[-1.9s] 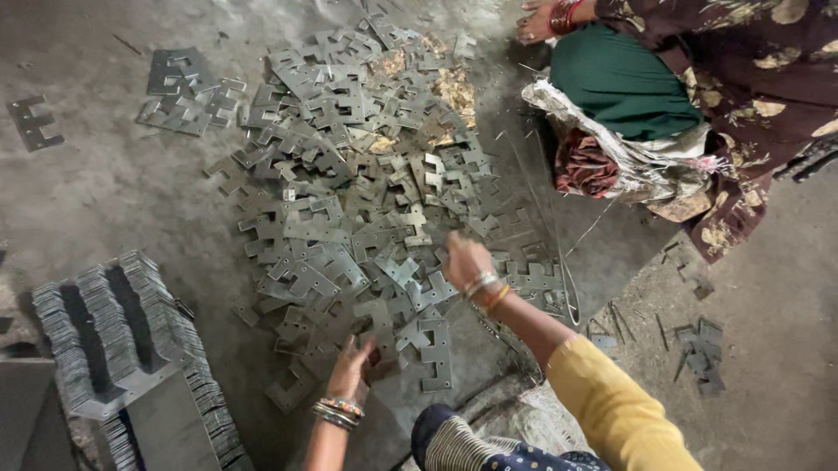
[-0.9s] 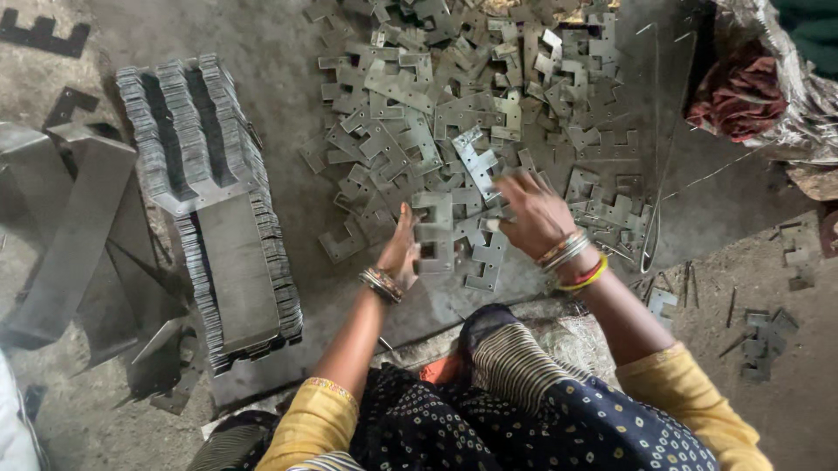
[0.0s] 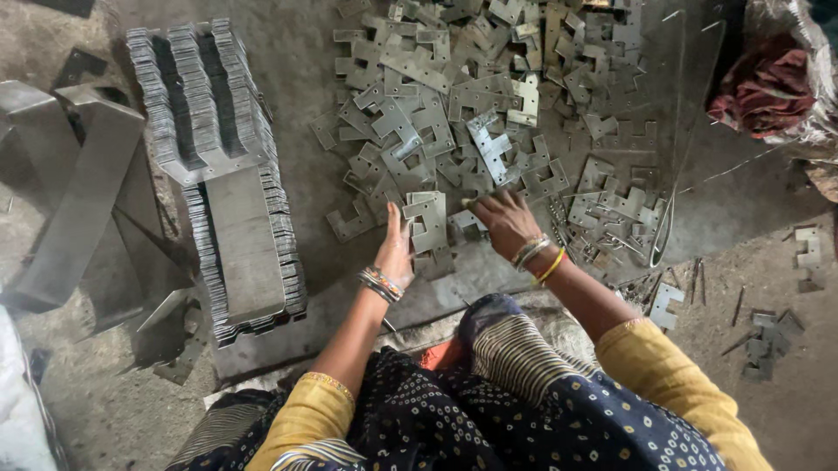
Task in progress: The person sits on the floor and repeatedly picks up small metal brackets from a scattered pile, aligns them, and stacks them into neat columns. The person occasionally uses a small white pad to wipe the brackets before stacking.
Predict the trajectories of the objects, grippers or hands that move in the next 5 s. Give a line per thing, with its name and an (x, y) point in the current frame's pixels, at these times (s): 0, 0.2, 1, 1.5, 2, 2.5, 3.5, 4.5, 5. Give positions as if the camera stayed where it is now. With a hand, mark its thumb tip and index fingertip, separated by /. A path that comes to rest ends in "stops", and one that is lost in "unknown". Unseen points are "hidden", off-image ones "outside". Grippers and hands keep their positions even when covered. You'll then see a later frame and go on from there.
bunch of E-shaped metal plates: (427, 225) (416, 223) (446, 231) (452, 229) (453, 233) (448, 220) (418, 225) (406, 231) (411, 239)
shiny bluish E-shaped metal plate: (491, 148) (491, 148) (491, 148) (491, 148) (491, 148) (491, 148) (474, 193) hidden hidden
left hand: (385, 214)/(417, 218) (379, 208)/(408, 215) (418, 202)/(441, 209) (431, 199)/(465, 214) (451, 214)/(467, 218) (405, 193)/(431, 193) (379, 207)/(425, 211) (359, 206)/(406, 215) (369, 207)/(426, 224)
right hand: (496, 225)/(466, 202) (496, 218)/(486, 207) (620, 212)/(631, 187) (608, 220)/(637, 194) (588, 183)/(615, 171) (511, 201)/(539, 190) (486, 157)/(494, 143) (491, 185)/(485, 152) (495, 192)/(493, 175)

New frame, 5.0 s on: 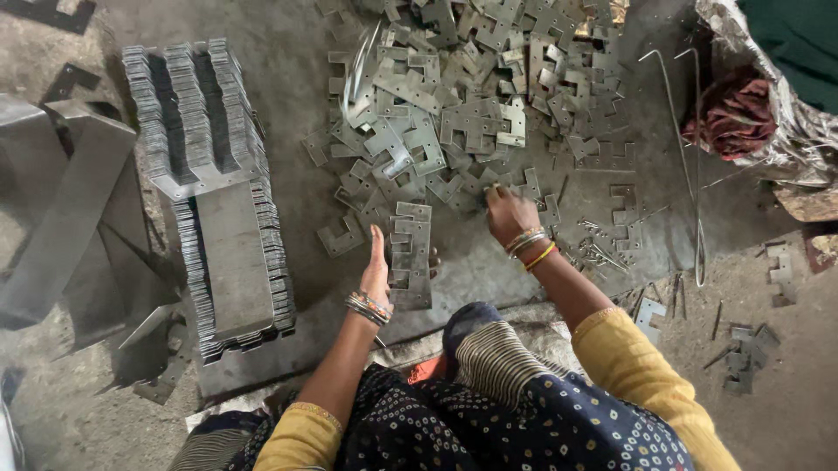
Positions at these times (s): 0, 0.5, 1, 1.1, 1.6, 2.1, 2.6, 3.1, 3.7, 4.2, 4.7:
bunch of E-shaped metal plates: (411, 255) (415, 258) (416, 258) (417, 257) (423, 258) (420, 265) (409, 243) (405, 249) (418, 255) (439, 266) (439, 256)
pale blue E-shaped metal plate: (649, 315) (649, 315) (649, 315) (649, 315) (649, 315) (649, 315) (649, 315) (649, 315) (649, 315) (649, 315) (663, 301)
left hand: (370, 223)/(425, 240) (379, 230)/(428, 244) (372, 232)/(386, 235) (375, 231)/(380, 233) (391, 233)/(403, 236) (416, 262)/(427, 262) (395, 240)/(409, 239) (397, 243)/(398, 239) (413, 249)/(428, 244) (421, 230)/(437, 236) (421, 236)/(427, 237)
right hand: (492, 209)/(491, 192) (487, 199)/(504, 176) (509, 223)/(506, 202) (527, 219)/(516, 199) (503, 241)/(496, 224) (516, 195)/(504, 163) (500, 275)/(488, 263) (598, 255)/(595, 242) (584, 214)/(590, 206) (531, 250)/(535, 221) (662, 312)/(673, 305)

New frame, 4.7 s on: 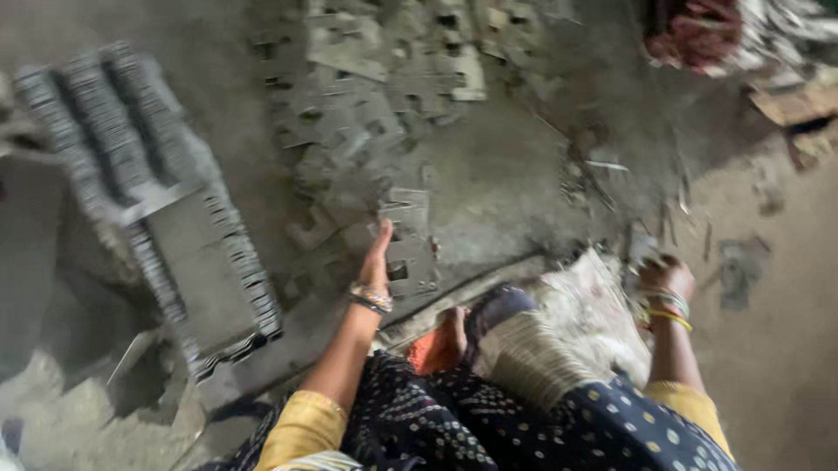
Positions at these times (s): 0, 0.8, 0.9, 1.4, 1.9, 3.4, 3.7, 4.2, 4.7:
bunch of E-shaped metal plates: (407, 242) (374, 272) (368, 275) (333, 276) (343, 278) (334, 283) (324, 290) (326, 283) (322, 270)
left hand: (382, 226)/(393, 224) (332, 237)/(373, 229) (310, 241)/(355, 229) (290, 258)/(329, 249) (296, 261)/(335, 246) (297, 270)/(311, 259) (277, 277)/(313, 261) (282, 269)/(316, 255) (307, 266)/(332, 258)
right hand: (641, 259)/(652, 251) (407, 233)/(406, 205) (392, 220)/(396, 192) (393, 202)/(385, 181) (356, 192)/(356, 164) (338, 219)/(309, 221) (338, 206)/(322, 207) (360, 208)/(346, 185) (392, 190)/(389, 172)

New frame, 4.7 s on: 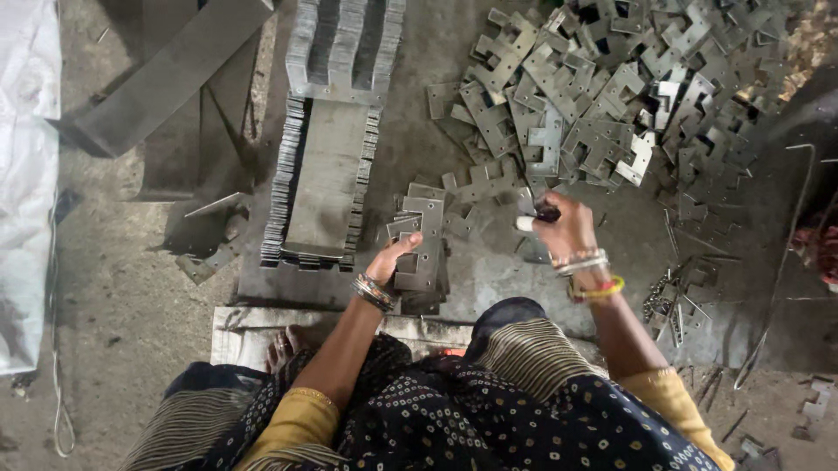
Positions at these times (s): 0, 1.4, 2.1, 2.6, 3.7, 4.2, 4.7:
bunch of E-shaped metal plates: (419, 246) (411, 248) (405, 253) (393, 239) (394, 233) (398, 230) (415, 232)
left hand: (413, 235)/(432, 241) (380, 228)/(410, 232) (383, 236)/(403, 238) (363, 221)/(396, 222) (364, 217)/(394, 218) (371, 211)/(398, 211) (400, 222)/(416, 221)
right hand: (533, 220)/(539, 204) (523, 214)/(507, 203) (483, 189)/(480, 162) (425, 252)/(414, 232) (462, 214)/(464, 184) (422, 314)/(412, 304) (571, 252)/(572, 239)

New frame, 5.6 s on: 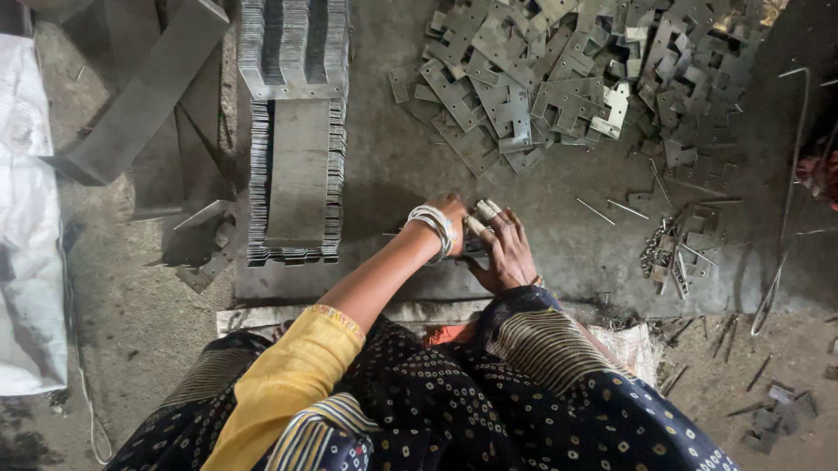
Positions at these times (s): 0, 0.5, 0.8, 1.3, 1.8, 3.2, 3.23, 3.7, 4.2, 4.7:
bunch of E-shaped metal plates: (461, 239) (465, 235) (461, 234) (455, 233) (441, 229) (444, 228) (445, 228) (447, 224) (461, 221) (466, 233)
left hand: (452, 241)/(456, 216) (436, 248)/(439, 238) (422, 249)/(436, 208) (430, 257)/(435, 208) (413, 236)/(430, 203) (432, 245)/(432, 237) (432, 240)/(431, 232) (446, 204)/(441, 200) (417, 194)/(424, 166) (452, 212)/(444, 190)
right hand: (467, 262)/(470, 221) (481, 255)/(476, 238) (492, 255)/(490, 225) (467, 258)/(480, 213) (460, 252)/(457, 222) (459, 245)/(452, 205) (460, 244)/(453, 205) (460, 244)/(483, 185) (463, 245)/(493, 188) (467, 257)/(479, 209)

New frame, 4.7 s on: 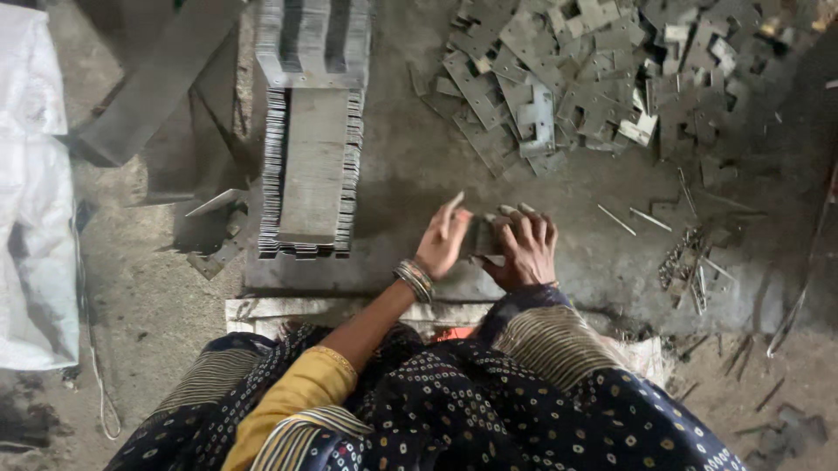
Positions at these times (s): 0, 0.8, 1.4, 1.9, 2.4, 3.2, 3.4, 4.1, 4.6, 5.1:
bunch of E-shaped metal plates: (482, 237) (332, 140) (332, 84) (323, 102) stops
left hand: (469, 215)/(462, 193) (338, 259)/(325, 230) (336, 246)/(323, 228) (380, 257)/(358, 223) (503, 88)/(480, 82) (509, 47)/(497, 16) (505, 95)/(498, 71) (488, 162)/(486, 162) (542, 247)/(558, 246) (517, 218)/(521, 195)
right hand: (482, 261)/(496, 214) (343, 179)/(353, 113) (303, 130)/(285, 33) (460, 154)/(468, 103) (550, 89)/(561, 56) (650, 84)/(633, 60) (641, 117)/(630, 88) (591, 180)/(593, 172) (633, 259)/(620, 245) (561, 252)/(555, 232)

